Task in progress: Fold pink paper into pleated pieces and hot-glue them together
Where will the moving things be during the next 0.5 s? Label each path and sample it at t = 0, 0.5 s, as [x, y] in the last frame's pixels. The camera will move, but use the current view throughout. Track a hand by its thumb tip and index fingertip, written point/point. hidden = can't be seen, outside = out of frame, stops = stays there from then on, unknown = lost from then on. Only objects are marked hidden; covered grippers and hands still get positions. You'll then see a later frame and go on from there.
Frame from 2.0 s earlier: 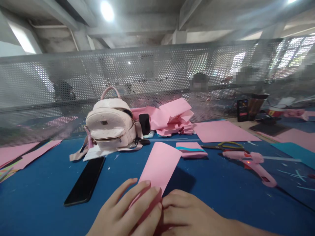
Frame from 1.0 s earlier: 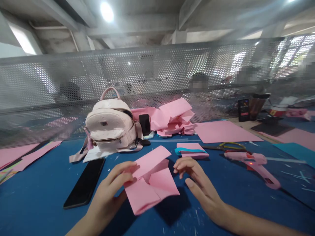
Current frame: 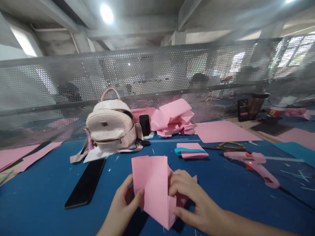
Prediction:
left hand: [144, 188]/[146, 174] [140, 196]/[144, 177]
right hand: [170, 211]/[173, 203] [177, 197]/[176, 202]

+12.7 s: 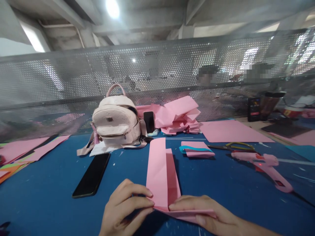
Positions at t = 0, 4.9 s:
right hand: [195, 216]/[175, 207] [184, 188]/[193, 195]

